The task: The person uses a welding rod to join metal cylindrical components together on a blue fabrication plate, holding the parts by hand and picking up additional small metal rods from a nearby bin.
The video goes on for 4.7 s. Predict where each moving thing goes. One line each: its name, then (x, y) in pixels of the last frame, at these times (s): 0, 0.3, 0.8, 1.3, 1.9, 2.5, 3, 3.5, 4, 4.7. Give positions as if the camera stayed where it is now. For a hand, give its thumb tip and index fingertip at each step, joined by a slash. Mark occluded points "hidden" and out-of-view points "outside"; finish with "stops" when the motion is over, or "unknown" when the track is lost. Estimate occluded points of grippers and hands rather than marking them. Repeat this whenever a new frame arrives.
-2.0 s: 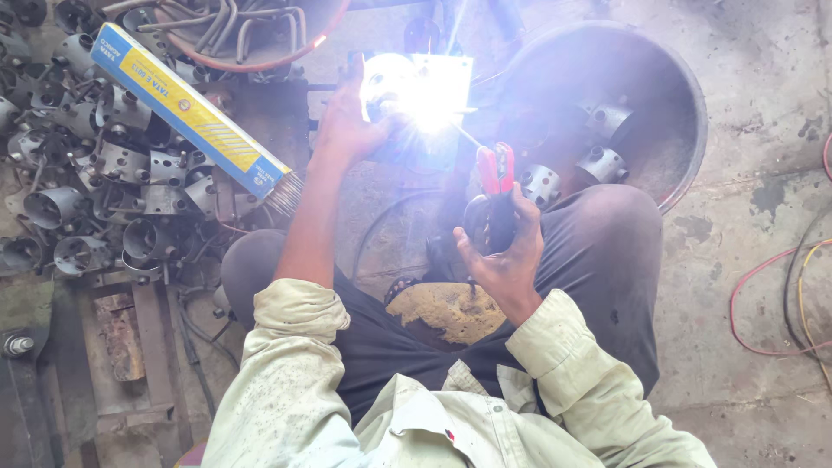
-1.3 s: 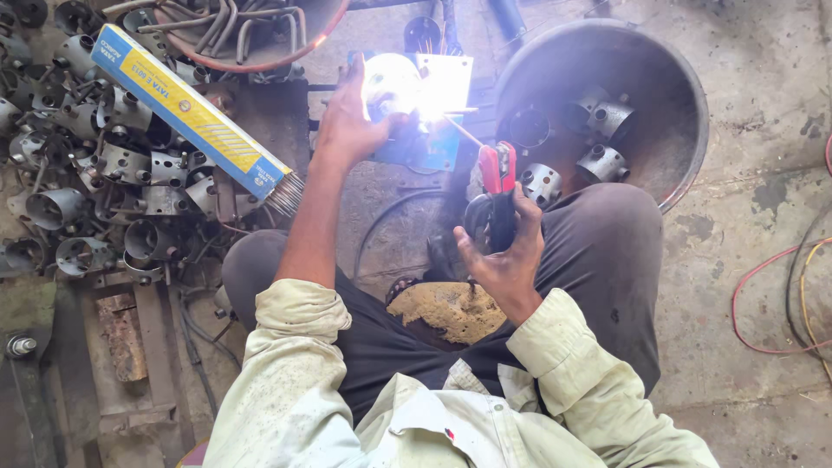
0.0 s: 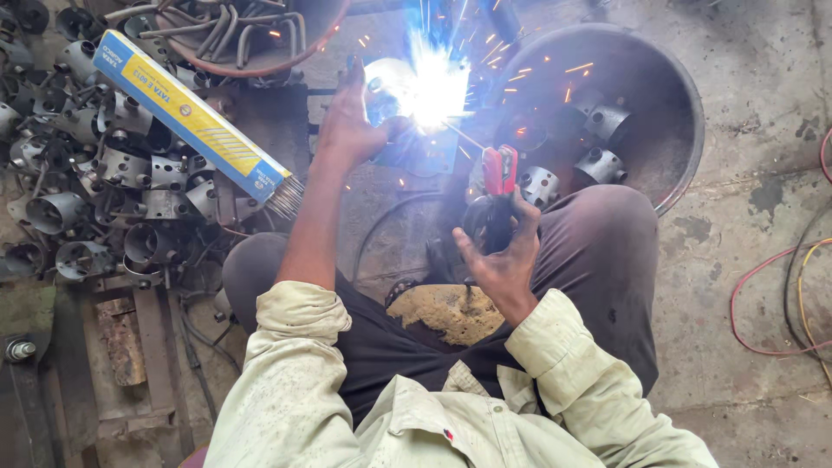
red and black electrode holder with welding rod: (499, 196) (504, 196) (502, 198) (502, 197) (506, 197) (499, 195) (499, 195) (516, 195) (520, 193) (523, 197)
left hand: (402, 125)/(351, 58) (402, 127)/(367, 72) (404, 128)/(347, 58) (401, 125)/(351, 61) (403, 124)/(349, 55) (407, 123)/(349, 55) (403, 121)/(354, 57) (405, 131)/(344, 51) (401, 141)/(344, 57) (419, 146)/(351, 78)
right hand: (459, 231)/(507, 198) (462, 226)/(511, 203) (460, 229)/(508, 204) (461, 227)/(509, 198) (461, 226)/(513, 199) (457, 228)/(511, 196) (457, 227)/(510, 194) (470, 222)/(524, 196) (473, 221)/(533, 192) (478, 216)/(542, 186)

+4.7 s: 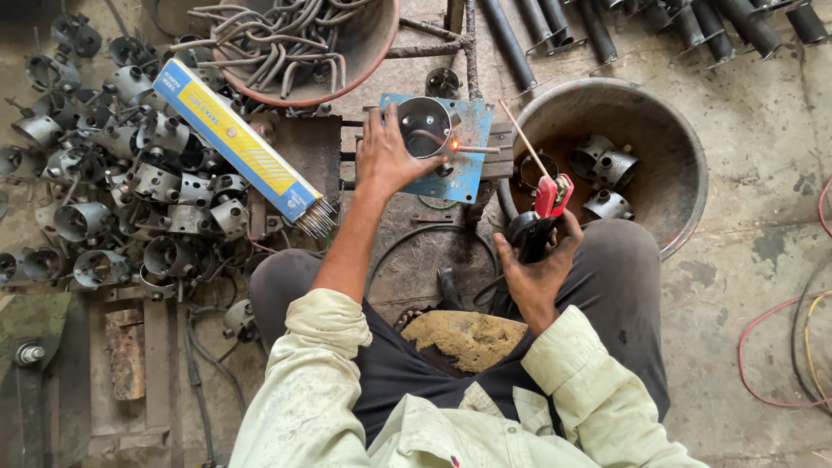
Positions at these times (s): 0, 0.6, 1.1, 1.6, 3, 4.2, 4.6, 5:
red and black electrode holder with welding rod: (542, 221) (570, 223) (574, 230) (649, 252) (658, 241) (643, 244) (621, 249) (635, 234)
perforated metal cylinder with attached rod: (422, 129) (169, 132) hidden hidden hidden hidden hidden hidden
bent metal rod: hidden hidden hidden hidden hidden outside (376, 88) (404, 170)
left hand: (445, 167)/(387, 101) (148, 143)/(159, 132) (215, 110)/(179, 101) (355, 22)/outside outside outside (400, 80)/(379, 42) (401, 171)/(411, 164)
right hand: (497, 236)/(562, 211) (525, 238)/(588, 219) (529, 248)/(593, 226) (588, 267)/(663, 251) (614, 256)/(639, 238) (602, 260)/(661, 239) (581, 262)/(631, 241) (589, 241)/(649, 225)

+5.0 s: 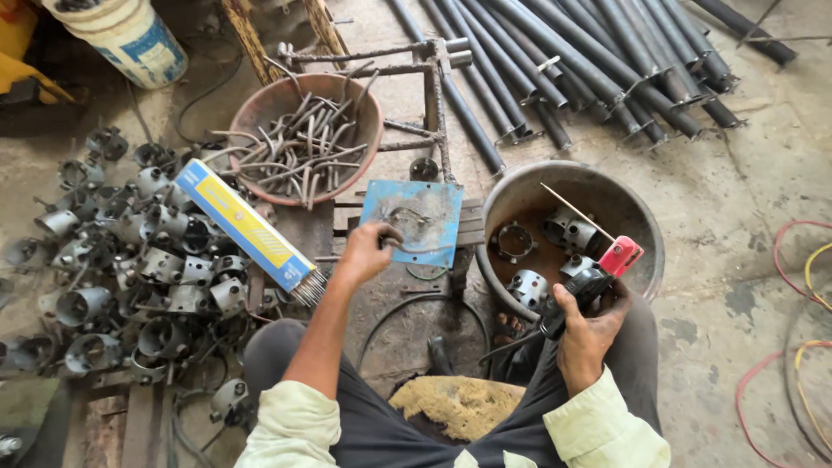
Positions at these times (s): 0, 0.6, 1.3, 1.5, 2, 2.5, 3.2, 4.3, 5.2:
red and black electrode holder with welding rod: (595, 278) (594, 280) (732, 325) (745, 308) (726, 295) (666, 274) (651, 271) (592, 237) (569, 247)
perforated metal cylinder: (528, 289) (528, 289) (528, 289) (528, 289) (582, 215) (400, 201) (398, 200) (398, 201) (407, 207)
bent metal rod: (394, 242) (419, 211) (436, 199) (436, 199) (436, 199) (436, 199) (436, 199) (431, 198) (439, 193)
left hand: (392, 243)/(400, 236) (397, 209)/(405, 196) (553, 281)/(569, 243) (542, 286)/(567, 257) (585, 233)/(571, 210) (418, 218)/(411, 195) (420, 218)/(420, 195) (427, 223)/(364, 181) (383, 191)/(384, 180)
right hand: (558, 287)/(606, 269) (561, 291)/(608, 270) (736, 332)/(749, 316) (742, 319)/(752, 303) (714, 303)/(735, 288) (643, 279)/(680, 265) (625, 279)/(664, 258) (565, 255)/(606, 226) (549, 258)/(580, 233)

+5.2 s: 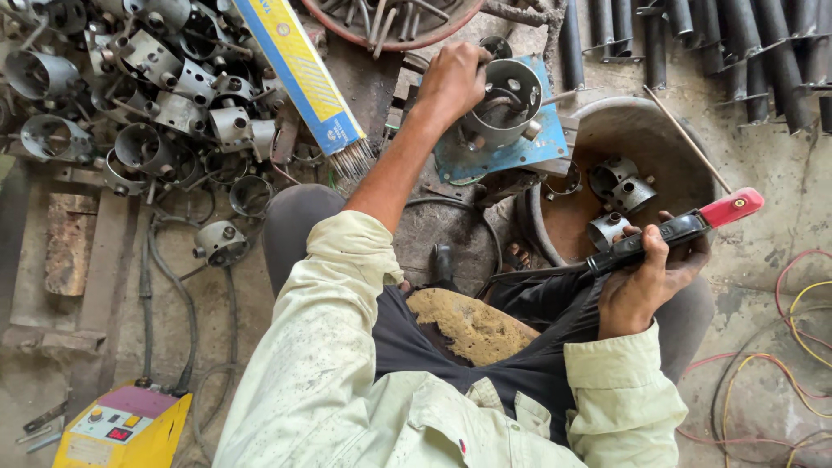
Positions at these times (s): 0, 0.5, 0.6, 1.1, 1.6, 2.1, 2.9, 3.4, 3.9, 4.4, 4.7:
red and black electrode holder with welding rod: (679, 230) (669, 236) (660, 235) (613, 227) (604, 224) (594, 219) (578, 213) stops
bent metal rod: (546, 101) (541, 112) (538, 116) (540, 104) (540, 109) (541, 111) (544, 113) (542, 114) (546, 115) stops
blue square metal plate: (498, 124) (495, 119) (492, 115) (501, 111) (505, 104) stops
left hand: (483, 69)/(489, 56) (503, 142)/(514, 53) (493, 142)/(517, 53) (484, 134)/(507, 44) (472, 133)/(512, 45) (475, 134)/(514, 45) (480, 132)/(521, 45) (485, 128)/(520, 46) (484, 132)/(523, 47) (490, 126)/(519, 52) (497, 124)/(519, 76)
right hand: (652, 232)/(696, 219) (633, 238)/(683, 228) (608, 241)/(670, 231) (558, 238)/(632, 225) (549, 237)/(621, 221) (539, 233)/(611, 215) (527, 229)/(594, 212) (527, 230)/(590, 211) stops

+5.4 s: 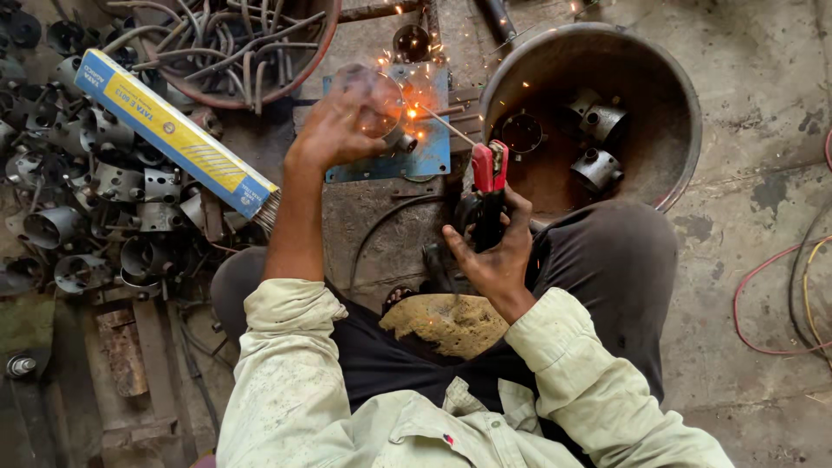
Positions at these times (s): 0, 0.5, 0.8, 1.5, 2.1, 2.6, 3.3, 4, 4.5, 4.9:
left hand: (380, 152)/(375, 80) (380, 152)/(380, 67) stops

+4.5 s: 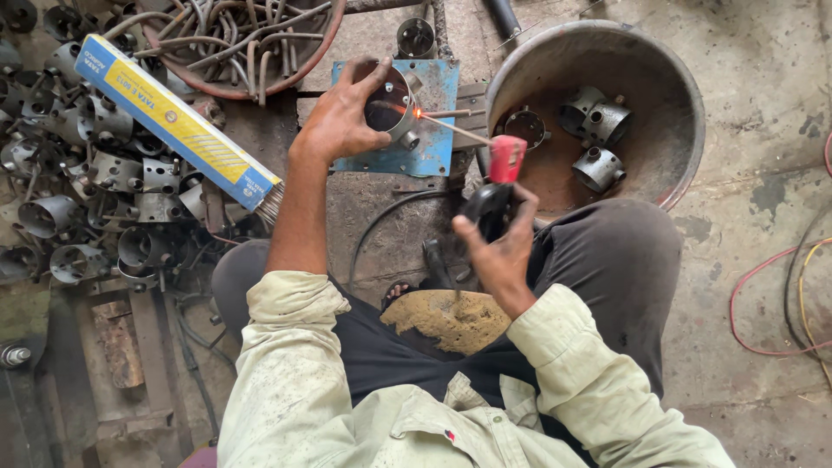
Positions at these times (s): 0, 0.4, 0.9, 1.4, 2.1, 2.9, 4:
red and black electrode holder with welding rod: (498, 189) (488, 186) (526, 187) (547, 172) (490, 186) (478, 181) (484, 174)
perforated metal cylinder: (386, 103) (384, 101) (384, 95) (385, 88) stops
bent metal rod: (430, 114) (429, 110) (416, 124) (403, 137) (430, 105) (434, 105) (426, 104)
left hand: (380, 147)/(386, 58) (380, 148)/(382, 59) (395, 144)/(377, 58) (393, 115)/(353, 41) (399, 129)/(350, 39) (389, 124)/(348, 40) (402, 131)/(343, 44)
right hand: (461, 216)/(506, 185) (460, 216)/(495, 175) (524, 188)/(541, 169) (506, 198)/(561, 164) (455, 221)/(507, 171) (444, 216)/(483, 170) (452, 207)/(498, 167)

